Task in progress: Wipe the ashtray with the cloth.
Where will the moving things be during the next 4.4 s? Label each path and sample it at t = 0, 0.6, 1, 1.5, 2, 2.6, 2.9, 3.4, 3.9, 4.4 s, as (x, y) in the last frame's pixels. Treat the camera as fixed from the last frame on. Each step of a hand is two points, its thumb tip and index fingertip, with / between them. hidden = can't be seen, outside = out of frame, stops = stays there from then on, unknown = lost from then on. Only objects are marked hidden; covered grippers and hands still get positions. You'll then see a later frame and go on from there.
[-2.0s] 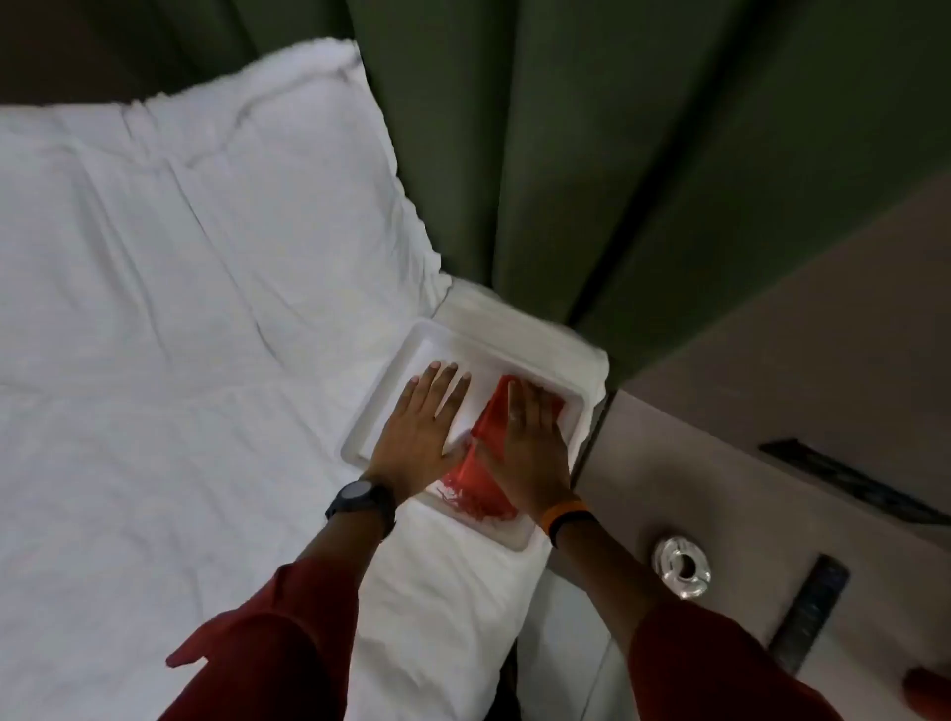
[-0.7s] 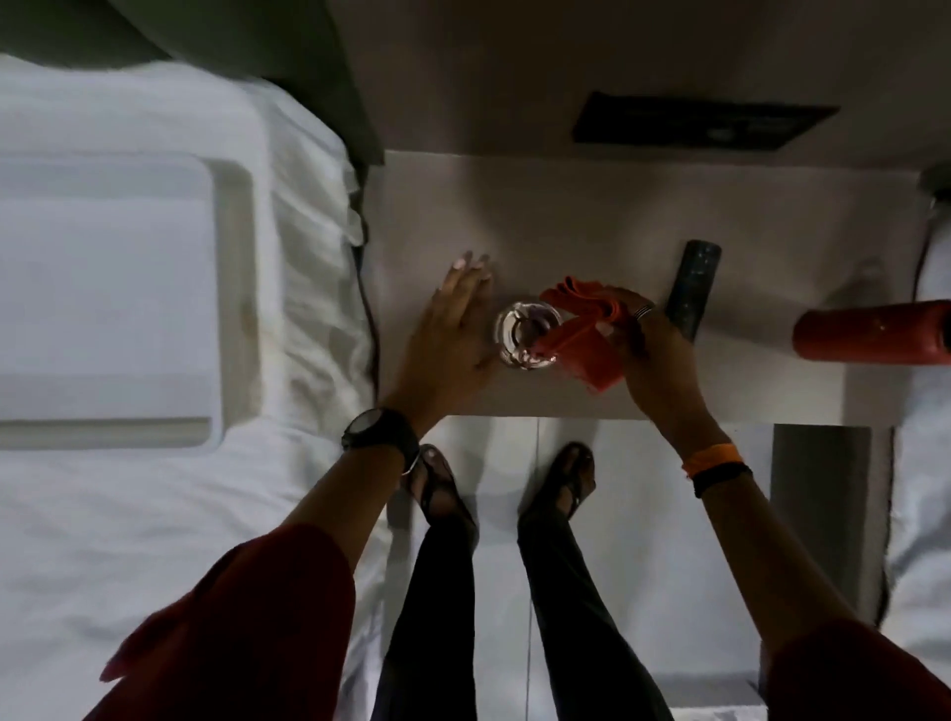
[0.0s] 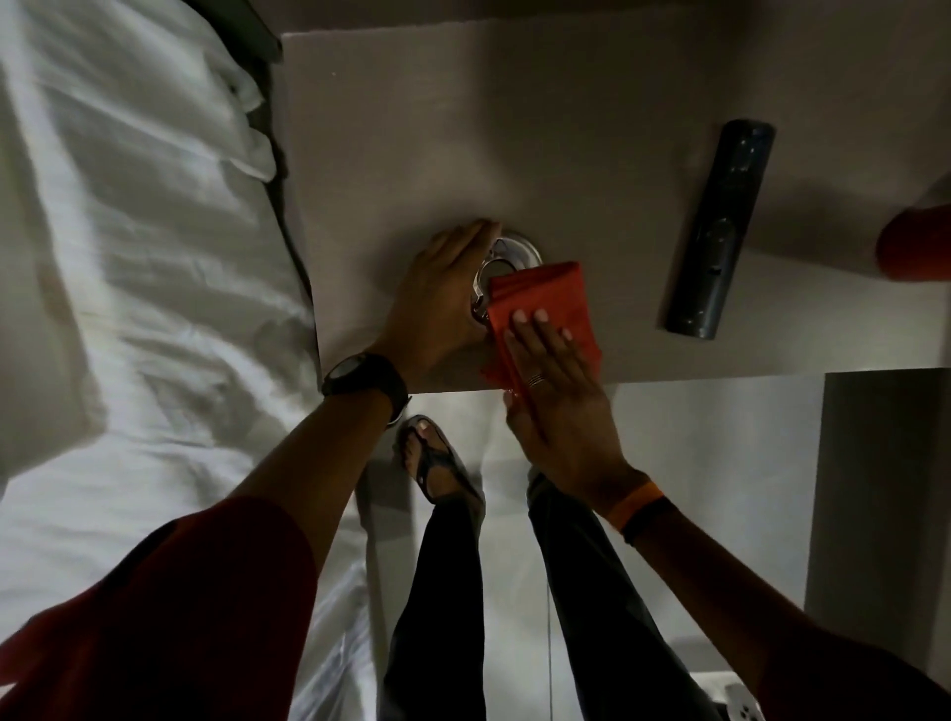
red cloth: (541, 318) (558, 281) (559, 293) (581, 269) (578, 280) (567, 336) (589, 283) (586, 308) (581, 294) (598, 285)
round steel ashtray: (508, 269) (500, 278) (510, 279) (522, 281) (525, 282) (537, 261) (531, 272) (536, 261) (520, 296) (535, 282)
left hand: (503, 317)/(484, 231) (506, 307)/(493, 242) (529, 345)/(473, 267) (534, 322)/(494, 201) (535, 327)/(490, 224) (540, 304)/(512, 222) (546, 310)/(512, 227) (531, 306)/(511, 227) (531, 340)/(518, 212) (535, 330)/(499, 267)
right hand: (516, 389)/(522, 328) (506, 293)/(525, 234) (522, 304)/(533, 252) (540, 265)/(545, 212) (549, 288)/(567, 236) (527, 383)/(545, 326) (556, 292)/(577, 241) (543, 332)/(559, 277) (564, 310)/(570, 257) (555, 298)/(575, 248)

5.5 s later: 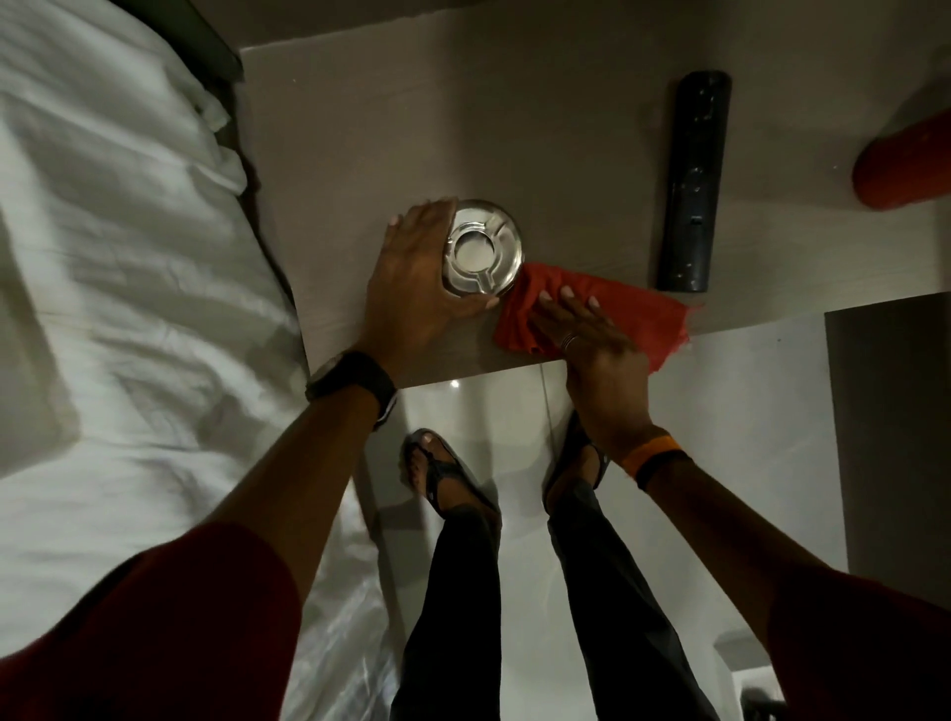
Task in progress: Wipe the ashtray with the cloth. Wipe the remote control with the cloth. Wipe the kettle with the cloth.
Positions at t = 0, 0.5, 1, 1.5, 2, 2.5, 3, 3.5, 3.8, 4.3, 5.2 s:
red cloth: (594, 314) (796, 307) (715, 224) (693, 174) (747, 134) (777, 251) (900, 173) outside outside outside (912, 189)
black remote control: (692, 181) (692, 181) (710, 156) (681, 246) (640, 228) (632, 212) (647, 232) stops
red bottle with black lid (kettle): (906, 164) (906, 164) (906, 164) (906, 164) (906, 164) (906, 164) (906, 164) outside outside outside outside
left hand: (497, 296)/(443, 204) (588, 232)/(572, 190) (693, 153)/(704, 161) (669, 198)/(706, 209) (646, 203)/(647, 186) (626, 204)/(626, 194) (933, 123)/(898, 68) outside outside outside outside
right hand: (572, 348)/(543, 318) (834, 298)/(832, 266) (743, 195)/(728, 175) (725, 119)/(745, 77) (790, 75)/(772, 90) (842, 190)/(801, 193) unknown

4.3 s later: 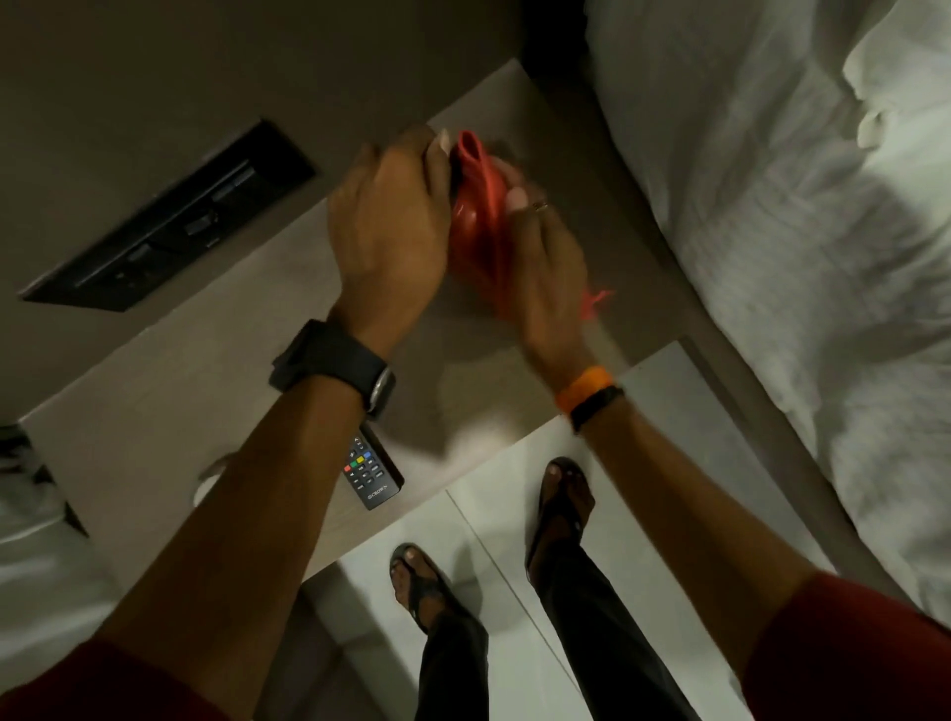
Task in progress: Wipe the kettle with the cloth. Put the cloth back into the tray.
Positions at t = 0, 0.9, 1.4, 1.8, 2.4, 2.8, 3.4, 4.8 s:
red cloth: (490, 220) (531, 322) (574, 242) (498, 257) (509, 271) (468, 251) (463, 318) outside
red bottle with black lid (kettle): (464, 216) (478, 306) (443, 268) (429, 256) (437, 270) (430, 257) (348, 251) (77, 634)
left hand: (432, 135)/(429, 152) (486, 305)/(484, 241) (441, 294)/(430, 221) (418, 225)/(359, 216) (423, 236)/(377, 214) (436, 214)/(392, 205) (397, 222)/(313, 148) outside
right hand: (515, 201)/(497, 169) (500, 283)/(489, 256) (589, 231)/(562, 245) (524, 238)/(518, 227) (537, 243)/(522, 239) (481, 240)/(475, 213) (447, 365)/(432, 313) (22, 712)/(16, 640)

